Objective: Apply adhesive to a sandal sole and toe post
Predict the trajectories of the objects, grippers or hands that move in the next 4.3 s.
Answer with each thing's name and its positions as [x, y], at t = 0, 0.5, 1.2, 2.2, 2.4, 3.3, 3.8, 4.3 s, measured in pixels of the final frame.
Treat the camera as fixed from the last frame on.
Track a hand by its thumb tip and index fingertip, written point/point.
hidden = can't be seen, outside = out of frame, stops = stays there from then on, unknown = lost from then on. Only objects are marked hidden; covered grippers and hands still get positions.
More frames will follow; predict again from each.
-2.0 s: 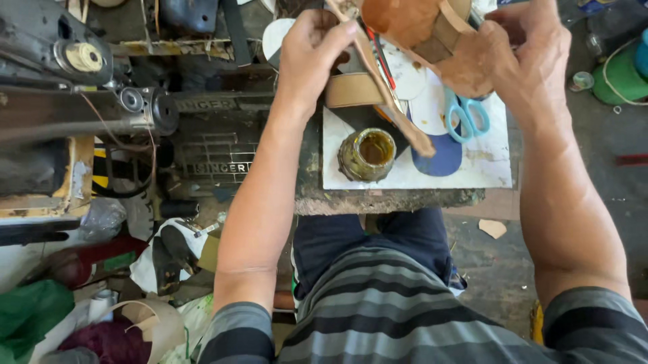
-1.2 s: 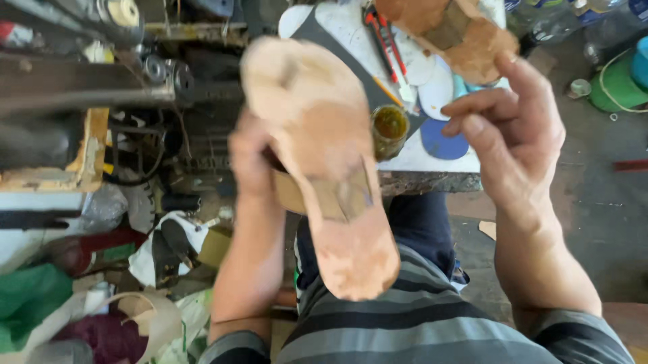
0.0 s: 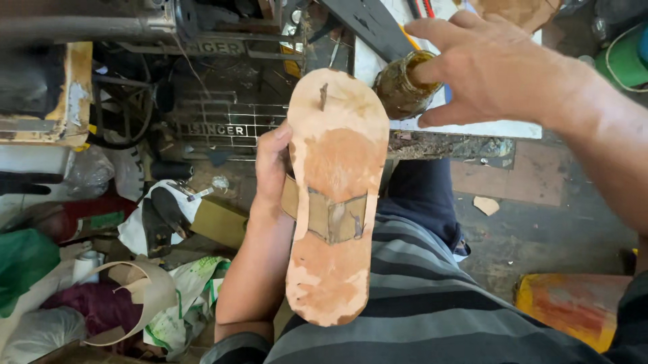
tan sandal with strap and braided toe post: [336, 194] [342, 200] [388, 184] [401, 184] [403, 182] [399, 186] [395, 183] [402, 187]
left hand: [291, 125]/[336, 100] [304, 133]/[338, 116] [365, 113]/[400, 98] [382, 112]/[411, 104] [381, 111]/[413, 103] [378, 115]/[409, 101] [372, 113]/[408, 95] [380, 113]/[415, 98]
right hand: [427, 125]/[421, 86] [463, 108]/[458, 77] [489, 114]/[435, 94] [473, 114]/[445, 86] [471, 130]/[442, 96] [477, 117]/[456, 95] [496, 112]/[466, 99] [476, 114]/[451, 100]

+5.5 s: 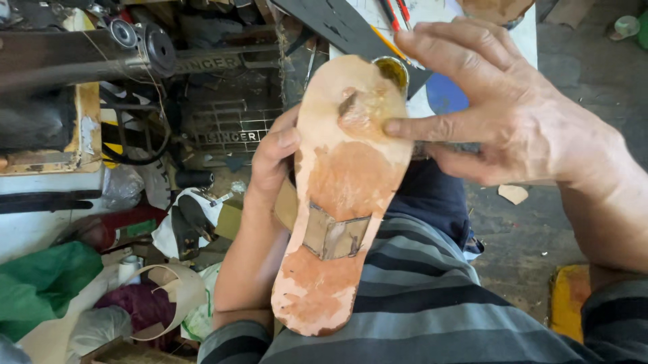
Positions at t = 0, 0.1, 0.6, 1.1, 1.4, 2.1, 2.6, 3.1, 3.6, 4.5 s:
tan sandal with strap and braided toe post: [342, 196] [334, 196] [310, 197] [321, 194] [324, 195] [336, 190] [334, 189] [331, 189] [335, 197] [331, 195]
left hand: [300, 137]/[339, 105] [288, 139]/[322, 108] [254, 148]/[288, 115] [266, 140]/[304, 111] [272, 139]/[312, 102] [286, 135]/[329, 103] [282, 135]/[324, 97] [279, 135]/[321, 101] [290, 139]/[336, 98] [279, 142]/[321, 102]
right hand: [426, 154]/[387, 127] [436, 138]/[401, 107] [404, 117]/[382, 86] [414, 120]/[393, 92] [434, 124]/[393, 100] [421, 117]/[376, 106] [417, 131]/[375, 130] [411, 125]/[374, 113] [377, 137]/[340, 104] [415, 136]/[373, 122]

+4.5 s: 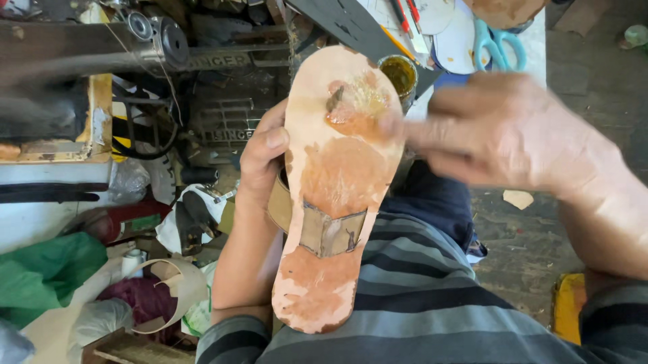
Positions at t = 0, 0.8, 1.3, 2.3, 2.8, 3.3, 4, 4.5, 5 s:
tan sandal with strap and braided toe post: [339, 190] [266, 165] [291, 102] [394, 80] [420, 88] [432, 91] stops
glass jar of amber adhesive: [397, 81] [397, 81] [547, 52] [536, 92] [534, 86] stops
left hand: [290, 135]/[331, 98] [189, 139]/[221, 86] [221, 126]/[228, 77] [386, 162]/[349, 117] [435, 180]/[410, 124] [444, 183]/[429, 138] [444, 176]/[432, 139] [439, 179]/[426, 134] [437, 172]/[433, 135]
right hand: [424, 133]/[383, 118] [390, 125]/[392, 22] [522, 79]/outside [532, 140]/[565, 97] unknown

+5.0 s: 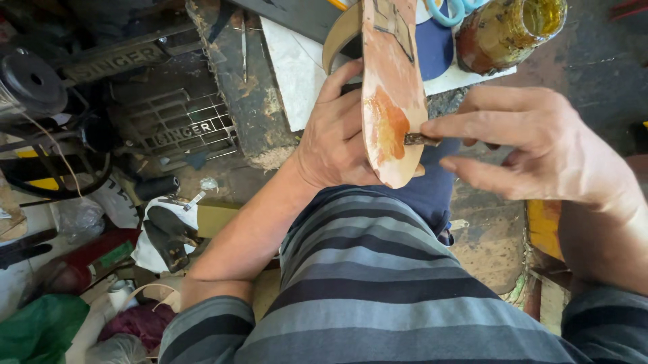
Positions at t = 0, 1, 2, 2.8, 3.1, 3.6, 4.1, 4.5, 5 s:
left hand: [417, 172]/[402, 124] [422, 174]/[397, 121] [410, 161]/[387, 126] [422, 163]/[386, 127] [421, 172]/[390, 122] [394, 146]/[383, 121] [394, 145]/[381, 122] [399, 148]/[381, 129] [396, 145]/[380, 131]
right hand: [444, 166]/[424, 128] [443, 158]/[429, 127] [428, 175]/[401, 151] [425, 140]/[401, 147] [451, 159]/[443, 129] [399, 188]/[394, 132] [399, 193]/[388, 142] [435, 148]/[403, 128] [447, 153]/[402, 134]

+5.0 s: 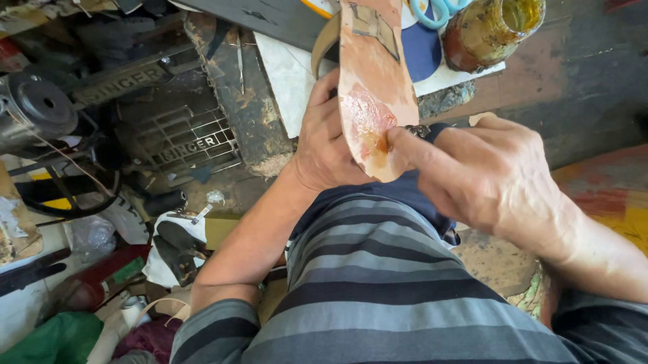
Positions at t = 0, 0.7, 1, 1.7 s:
left hand: [389, 142]/[373, 130] [423, 162]/[383, 128] [422, 160]/[383, 126] [397, 146]/[376, 126]
right hand: [439, 146]/[394, 130] [448, 156]/[448, 110] [432, 160]/[422, 133] [420, 142]/[401, 121]

